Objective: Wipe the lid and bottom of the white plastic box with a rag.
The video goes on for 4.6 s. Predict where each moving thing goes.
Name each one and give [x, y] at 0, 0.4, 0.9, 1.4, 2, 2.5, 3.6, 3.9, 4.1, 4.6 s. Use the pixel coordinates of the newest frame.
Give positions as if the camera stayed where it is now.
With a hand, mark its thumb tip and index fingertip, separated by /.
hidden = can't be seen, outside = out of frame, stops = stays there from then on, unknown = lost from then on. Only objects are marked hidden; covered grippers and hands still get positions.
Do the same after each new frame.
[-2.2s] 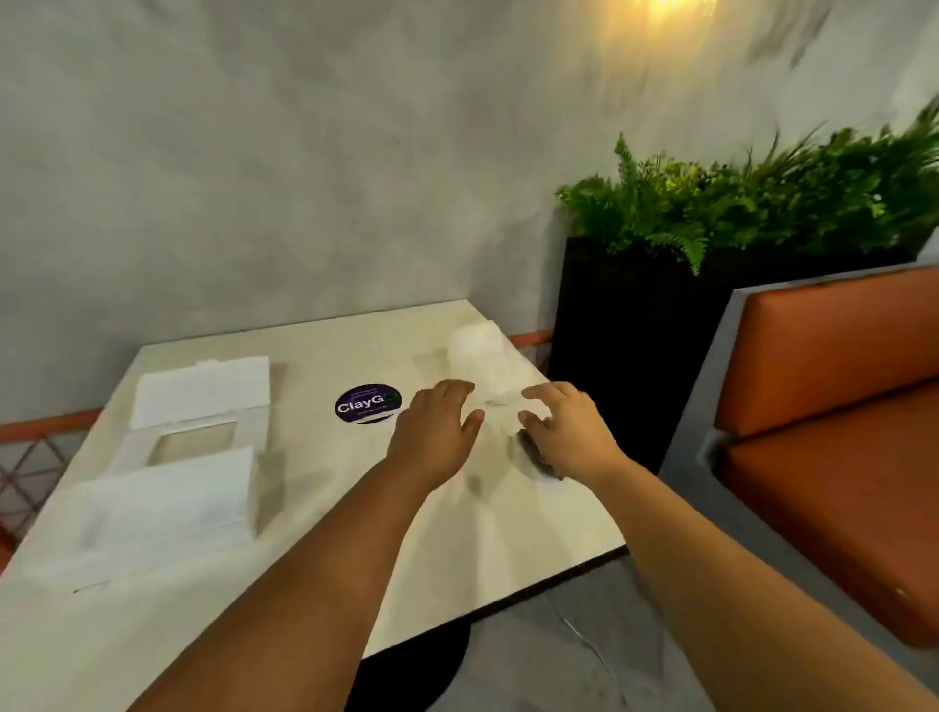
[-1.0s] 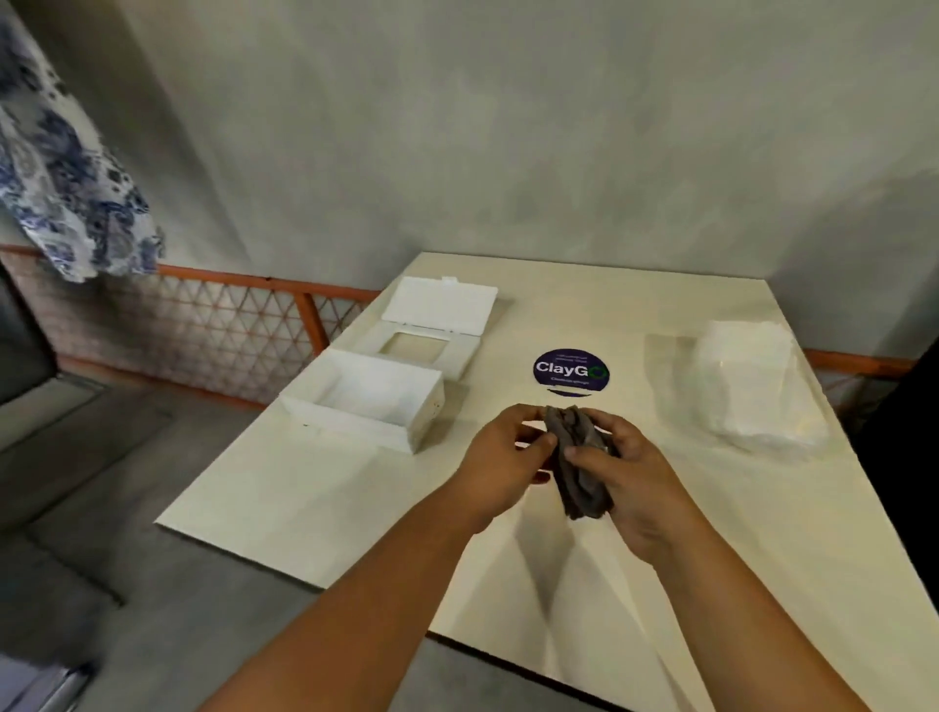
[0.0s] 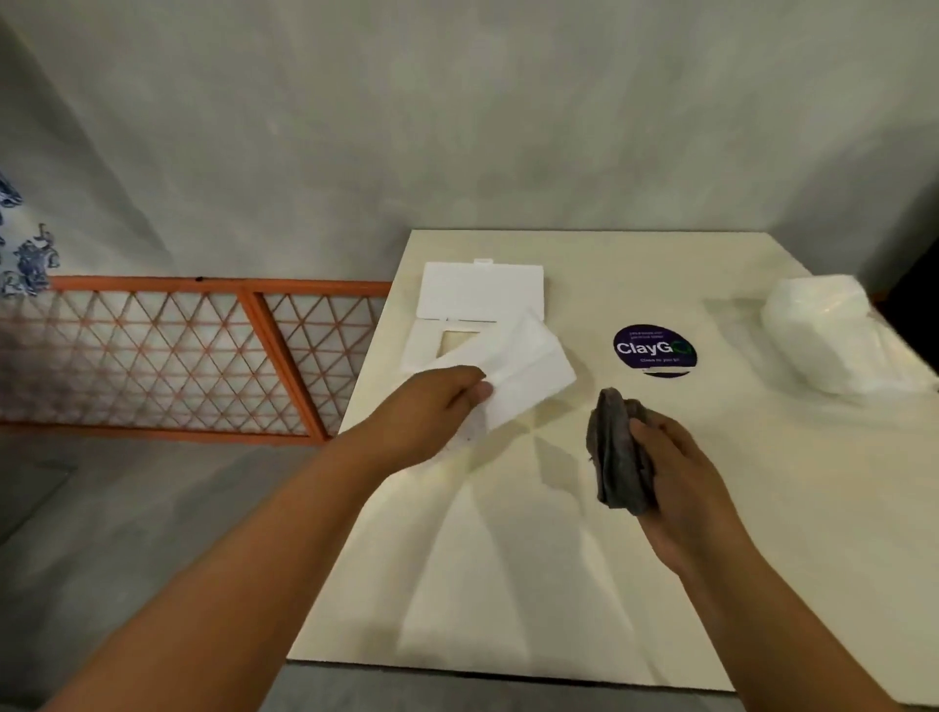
dark gray rag: [619, 452] [511, 346] [468, 325] [449, 346] [431, 402] [423, 401] [426, 325] [430, 410] [433, 312] [438, 280]
white plastic box: [496, 382] [466, 363] [435, 359] [412, 345] [374, 335] [372, 332] [416, 353] [392, 344] [424, 356] [434, 367]
left hand: [488, 381]/[463, 409] [450, 314]/[480, 322] [397, 312]/[419, 313] [370, 299]/[391, 289] [322, 287]/[350, 278] [325, 283]/[353, 275] [365, 300]/[403, 293] [341, 296]/[375, 283] [367, 303]/[401, 290] [375, 313]/[405, 303]
right hand: [634, 425]/[617, 409] [506, 338]/[509, 302] [452, 328]/[450, 291] [436, 356]/[428, 315] [422, 423]/[403, 379] [414, 420]/[398, 379] [415, 336]/[407, 291] [419, 432]/[402, 384] [416, 322]/[410, 278] [427, 291]/[418, 246]

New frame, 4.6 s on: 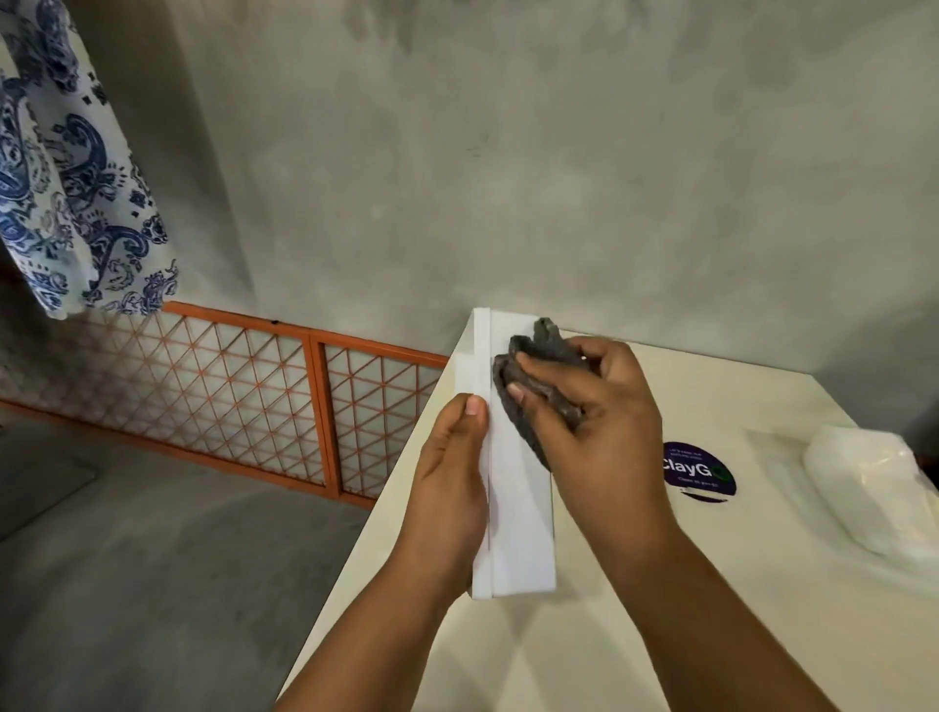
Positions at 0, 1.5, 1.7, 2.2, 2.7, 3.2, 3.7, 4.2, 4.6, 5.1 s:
dark gray rag: [537, 385] [572, 437] [609, 389] [562, 481] [566, 462] [543, 454] [543, 447] [562, 437] [537, 442] [548, 435]
white plastic box: [508, 452] [525, 462] [538, 484] [492, 507] [511, 495] [503, 498] [499, 492] [504, 478] [494, 479] [492, 462]
left hand: [476, 399]/[500, 395] [511, 425]/[538, 440] [521, 448]/[540, 470] [491, 386]/[498, 435] [499, 399]/[484, 466] [490, 412]/[497, 469] [479, 401]/[491, 457] [473, 399]/[477, 456] [475, 394]/[471, 454] [473, 379]/[459, 447]
right hand: [519, 389]/[519, 352] [548, 450]/[548, 409] [589, 370]/[601, 333] [544, 462]/[544, 426] [541, 451]/[535, 418] [517, 456]/[510, 420] [526, 443]/[514, 412] [545, 433]/[533, 404] [520, 438]/[510, 406] [538, 429]/[526, 400]

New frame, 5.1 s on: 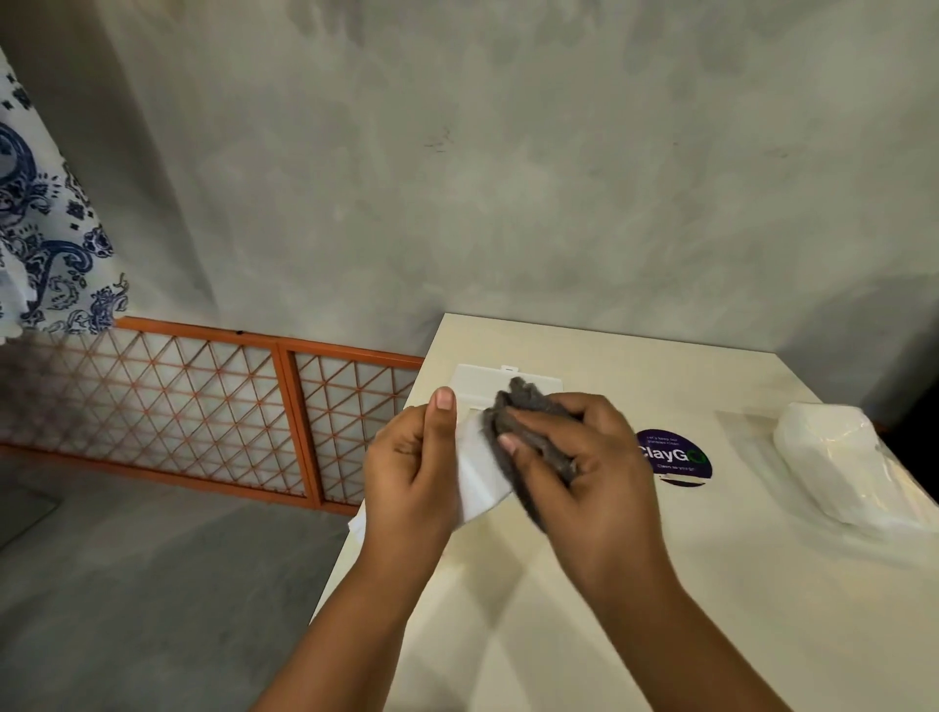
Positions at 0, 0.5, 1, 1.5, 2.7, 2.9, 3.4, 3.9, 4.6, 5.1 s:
dark gray rag: [525, 440] [599, 456] [557, 486] [522, 477] [501, 424] [551, 437] [576, 449] [553, 476] [534, 433] [532, 411]
white plastic box: [469, 473] [507, 473] [500, 493] [479, 503] [479, 506] [481, 494] [479, 478] [474, 496] [487, 435] [500, 430]
left hand: [444, 389]/[435, 459] [502, 445]/[514, 476] [495, 432]/[501, 448] [469, 419]/[458, 473] [442, 408]/[452, 457] [420, 412]/[429, 473] [453, 424]/[424, 467] [465, 440]/[449, 472] [461, 498]/[461, 435] [485, 502]/[484, 436]
right hand: [514, 435]/[501, 406] [586, 414]/[582, 393] [546, 456]/[541, 431] [509, 462]/[498, 431] [487, 435]/[471, 401] [539, 439]/[523, 407] [563, 442]/[545, 414] [538, 462]/[527, 438] [524, 438]/[519, 407] [519, 418]/[519, 389]

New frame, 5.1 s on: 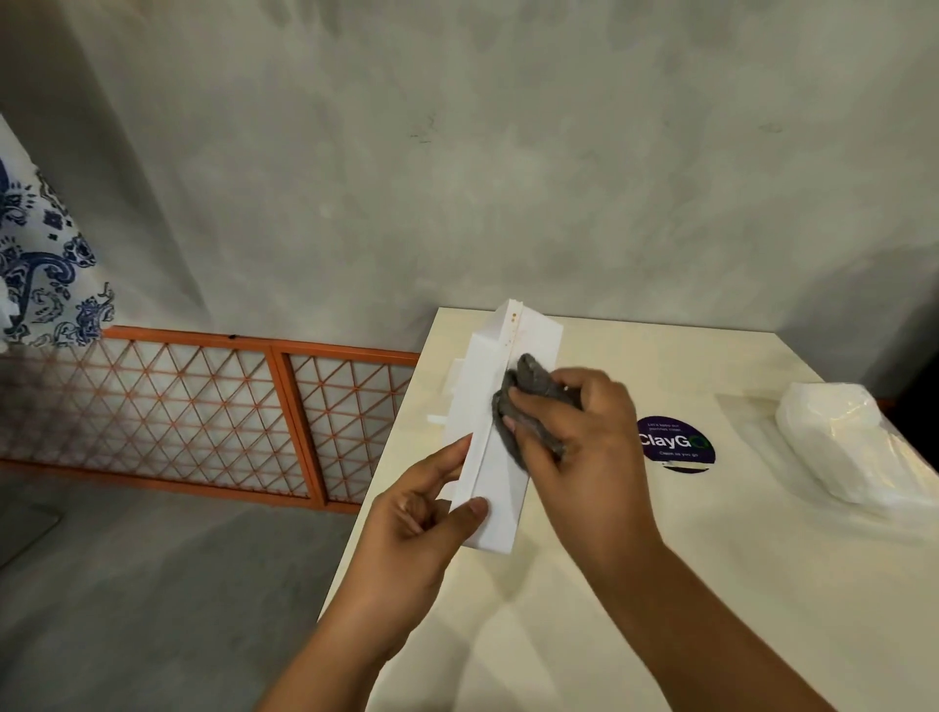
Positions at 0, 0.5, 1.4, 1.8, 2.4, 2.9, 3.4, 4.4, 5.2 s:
dark gray rag: [528, 408] [529, 397] [570, 330] [555, 336] [564, 424] [590, 429] [567, 487] [529, 468] [600, 477]
white plastic box: [496, 429] [496, 416] [518, 432] [505, 425] [482, 493] [497, 459] [506, 517] [487, 506] [507, 486]
left hand: [484, 504]/[481, 435] [489, 493]/[485, 425] [517, 514]/[510, 445] [500, 512]/[497, 441] [492, 470]/[500, 441] [504, 469]/[506, 433] [509, 457]/[533, 434] [480, 435]/[487, 465] [489, 440]/[469, 469]
right hand: [516, 416]/[514, 386] [514, 405]/[510, 374] [554, 324]/[557, 295] [536, 332]/[542, 301] [536, 390]/[535, 380] [580, 399]/[568, 379] [536, 462]/[529, 432] [507, 446]/[498, 419] [586, 415]/[565, 417]

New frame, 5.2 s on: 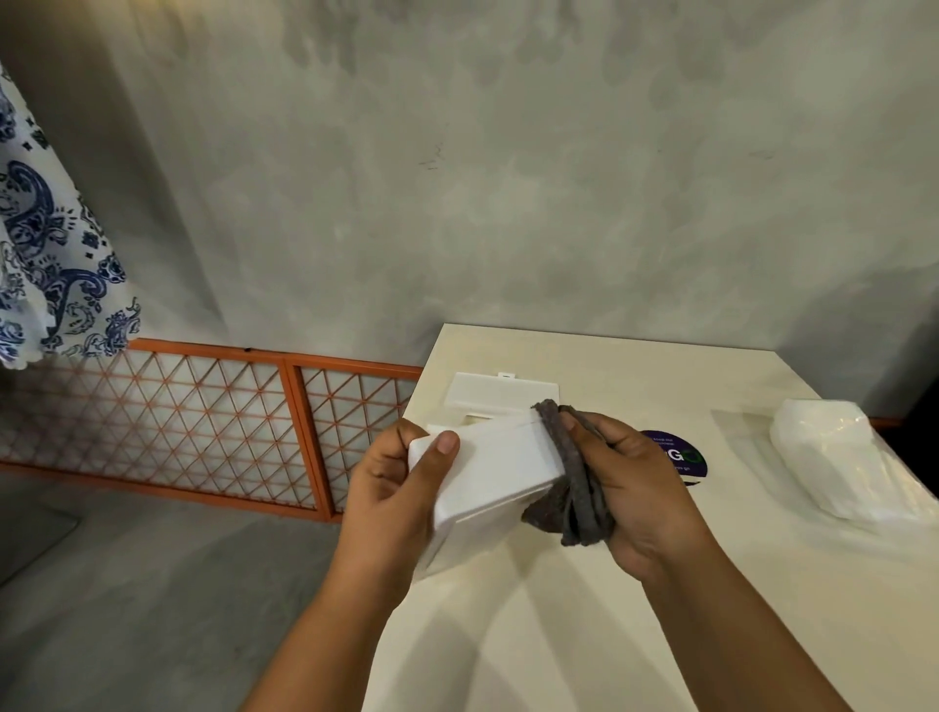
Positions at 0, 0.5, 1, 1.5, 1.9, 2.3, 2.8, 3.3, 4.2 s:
dark gray rag: [572, 477] [527, 471] [510, 452] [525, 447] [560, 436] [530, 432] [538, 420] [515, 424] [506, 430]
white plastic box: [484, 482] [468, 461] [446, 470] [450, 466] [460, 465] [456, 473] [451, 465] [445, 454] [447, 444]
left hand: [466, 438]/[447, 464] [445, 396]/[434, 460] [424, 420]/[422, 452] [401, 424]/[417, 452] [367, 432]/[399, 434] [364, 420]/[405, 427] [350, 418]/[403, 418] [355, 423]/[420, 420] [346, 420]/[396, 410]
right hand: [560, 419]/[542, 421] [513, 417]/[511, 408] [497, 427]/[490, 409] [514, 425]/[509, 408] [550, 414]/[546, 401] [520, 416]/[513, 399] [539, 418]/[537, 389] [515, 418]/[518, 386] [504, 426]/[502, 390]

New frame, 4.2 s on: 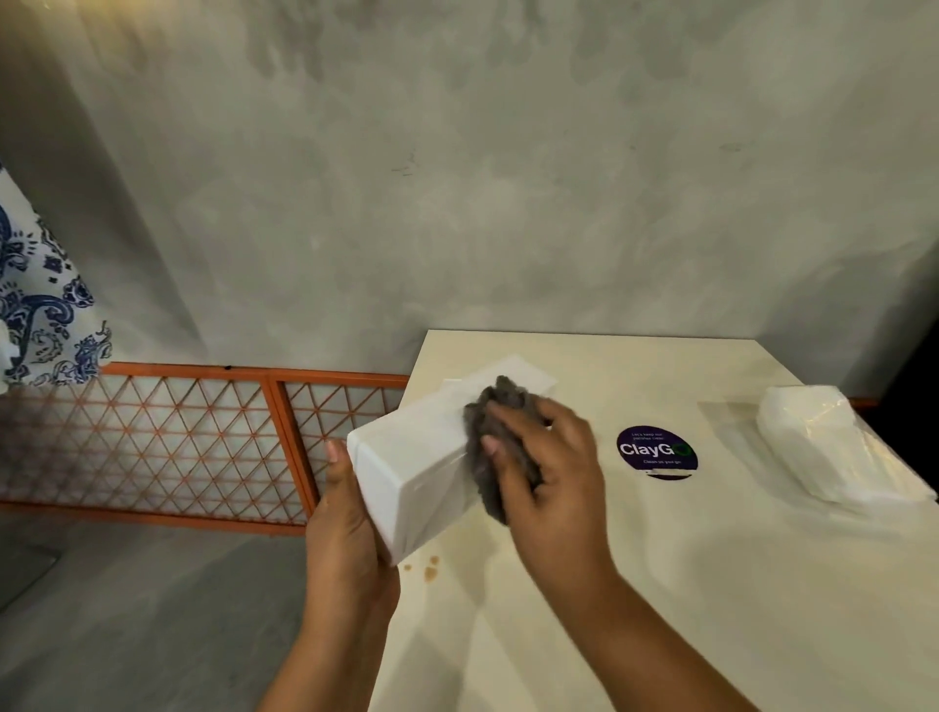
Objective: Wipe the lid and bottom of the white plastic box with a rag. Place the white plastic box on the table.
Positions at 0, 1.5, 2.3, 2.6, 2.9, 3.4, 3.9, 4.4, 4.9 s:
dark gray rag: [500, 443] [573, 505] [555, 515] [546, 522] [546, 571] [497, 607] stops
white plastic box: [440, 458] [445, 481] [411, 488] [403, 493] [373, 470] [384, 526] [581, 533] [754, 562] [753, 563]
left hand: [334, 439]/[386, 425] [339, 432]/[352, 459] [309, 466]/[335, 452] [296, 474]/[325, 462] [267, 462]/[295, 454] [275, 506]/[307, 505] [468, 485]/[490, 480] [622, 520]/[607, 503] [617, 523]/[600, 513]
right hand: [497, 437]/[494, 400] [566, 455]/[557, 450] [546, 461]/[526, 455] [534, 466]/[517, 459] [525, 519]/[511, 527] [480, 549]/[480, 572] [692, 506]/[664, 506] [834, 556]/[802, 553] [818, 550]/[799, 557]

